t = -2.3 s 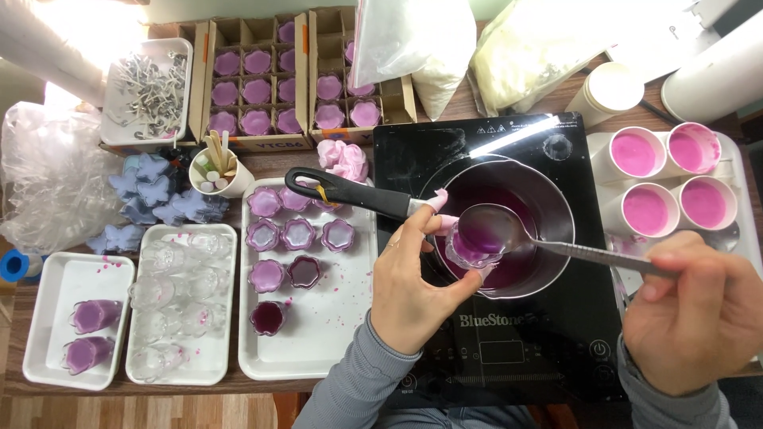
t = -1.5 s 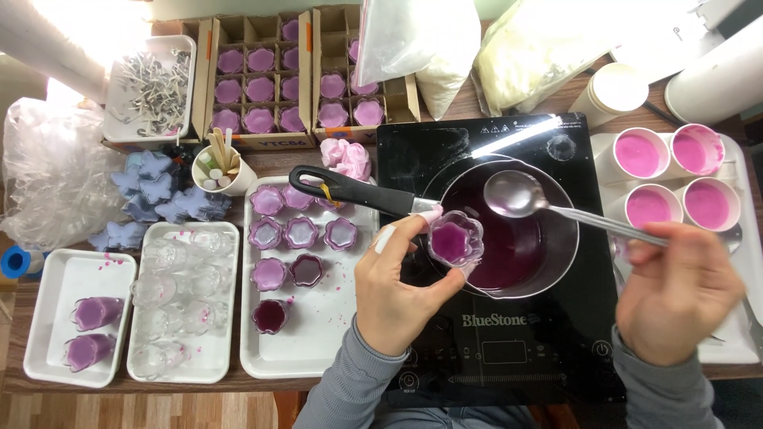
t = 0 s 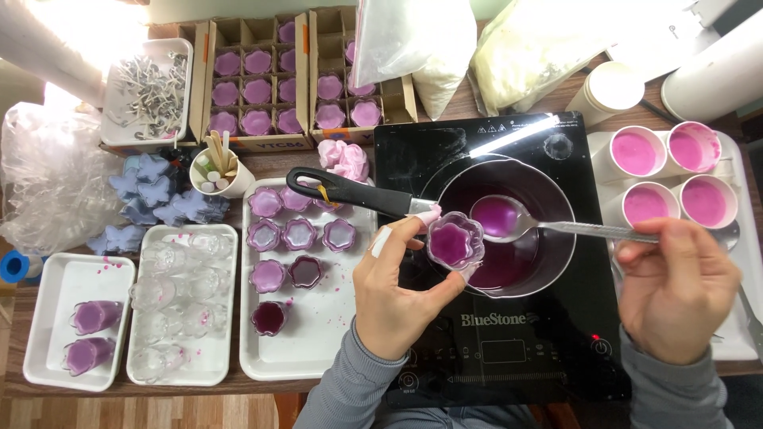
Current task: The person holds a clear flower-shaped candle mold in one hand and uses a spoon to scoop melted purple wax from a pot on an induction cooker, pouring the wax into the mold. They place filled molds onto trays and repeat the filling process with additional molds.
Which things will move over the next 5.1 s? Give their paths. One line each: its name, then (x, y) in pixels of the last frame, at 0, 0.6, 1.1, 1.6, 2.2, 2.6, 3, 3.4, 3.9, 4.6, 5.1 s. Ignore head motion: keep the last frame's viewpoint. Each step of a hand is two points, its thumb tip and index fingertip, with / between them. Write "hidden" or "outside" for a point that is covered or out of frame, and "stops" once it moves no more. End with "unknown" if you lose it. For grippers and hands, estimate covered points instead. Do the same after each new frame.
clear flower-shaped candle mold: (455, 242) (475, 242) (474, 243) (469, 238) (464, 238) (463, 237) (457, 237) (459, 237) (478, 238) (478, 237) (461, 236)
metal spoon with textured handle: (563, 226) (579, 227) (567, 260) (605, 218) (557, 213) (524, 248) (528, 249) (574, 219) (579, 217) (577, 247) (552, 237)
left hand: (463, 269)/(433, 214) (480, 267)/(451, 203) (480, 267)/(453, 202) (473, 265)/(449, 209) (465, 266)/(443, 208) (462, 263)/(443, 208) (458, 264)/(435, 209) (464, 266)/(433, 206) (486, 264)/(444, 195) (479, 265)/(439, 198) (468, 266)/(417, 202)
right hand: (676, 232)/(649, 241) (725, 247)/(683, 251) (723, 330)/(682, 295) (738, 227)/(692, 244) (623, 223)/(603, 221) (595, 239)/(577, 241) (619, 237)/(591, 239) (687, 221)/(662, 234) (714, 213)/(674, 232) (759, 317)/(706, 288) (623, 224)/(598, 229)

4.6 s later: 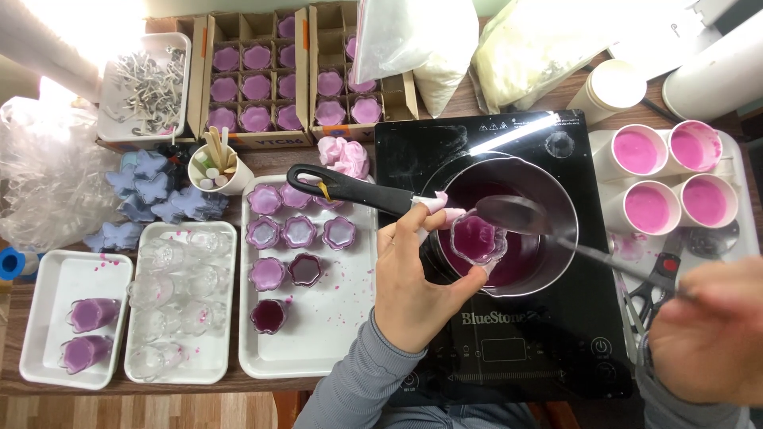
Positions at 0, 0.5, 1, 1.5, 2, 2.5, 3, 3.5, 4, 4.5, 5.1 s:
clear flower-shaped candle mold: (477, 238) (461, 238) (462, 241) (460, 241) (454, 240) (467, 238) (473, 238) (454, 235) (449, 235) (448, 236) (463, 234)
metal spoon with textured handle: (576, 248) (551, 238) (525, 246) (537, 250) (536, 235) (595, 201) (561, 248) (561, 209) (523, 239) (524, 244) (592, 204)
left hand: (478, 267)/(438, 200) (467, 268)/(415, 203) (468, 271)/(419, 208) (466, 271)/(415, 205) (459, 271)/(405, 207) (471, 268)/(425, 198) (476, 260)/(429, 190) (461, 263)/(404, 196) (461, 263)/(399, 197) (457, 264)/(393, 200) (467, 263)/(420, 197)
right hand: (758, 319)/(705, 289) (622, 225)/(597, 230) (550, 236)/(546, 233) (589, 217)/(573, 221) (622, 219)/(600, 224) (729, 210)/(693, 219) (723, 292)/(682, 273) (656, 221)/(633, 222) (586, 240)/(574, 235) (611, 238)/(590, 239) (718, 212)/(688, 226)

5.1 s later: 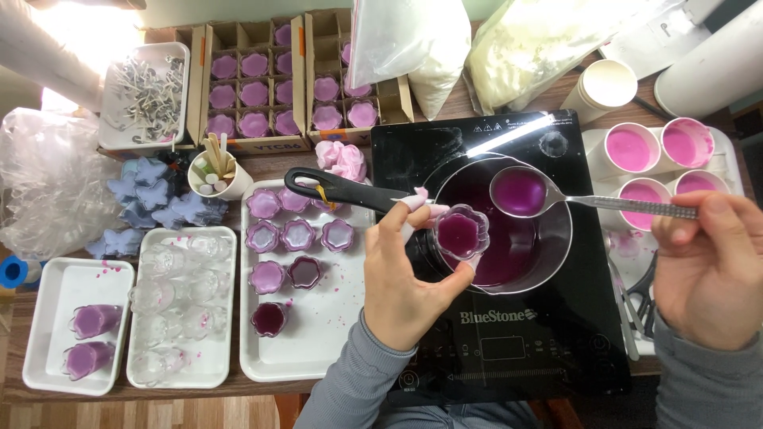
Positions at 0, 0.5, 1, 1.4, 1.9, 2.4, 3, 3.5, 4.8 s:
metal spoon with textured handle: (590, 201) (561, 219) (559, 251) (573, 199) (531, 214) (517, 247) (556, 213) (582, 202) (575, 203)
left hand: (466, 261)/(419, 196) (482, 259)/(438, 185) (474, 263)/(426, 194) (466, 261)/(407, 193) (469, 260)/(404, 196) (463, 259)/(401, 195) (466, 263)/(402, 202) (473, 265)/(426, 197) (464, 262)/(407, 198)
right hand: (716, 208)/(686, 223) (689, 221)/(663, 229) (699, 288)/(680, 280) (676, 216)/(656, 222) (590, 222)/(579, 222) (599, 233)/(578, 230) (660, 210)/(635, 215) (711, 187)/(681, 210) (698, 216)/(680, 221)

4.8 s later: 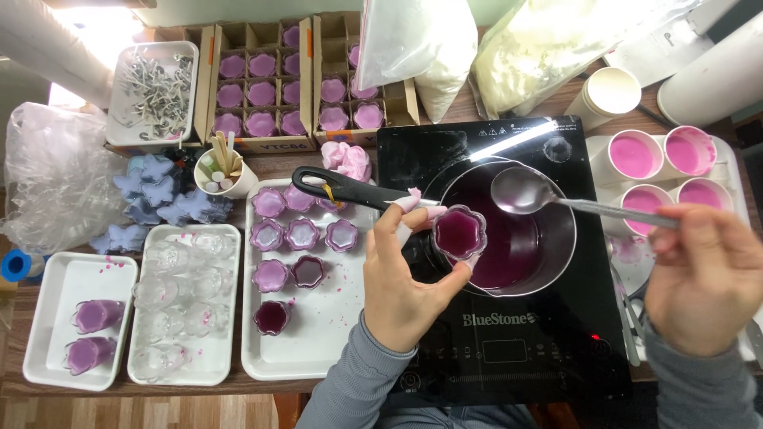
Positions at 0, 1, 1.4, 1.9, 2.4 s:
clear flower-shaped candle mold: (459, 234) (456, 231) (455, 232) (462, 230) (475, 232)
metal spoon with textured handle: (578, 205) (519, 249) (544, 224) (592, 200) (561, 221)
left hand: (467, 262)/(412, 197) (463, 258)/(406, 196) (465, 260)/(405, 197) (468, 260)/(426, 192) (481, 262)/(437, 190)
right hand: (702, 219)/(684, 224) (601, 235)/(581, 234) (641, 217)/(619, 224) (722, 199)/(693, 216) (688, 219)/(658, 230)

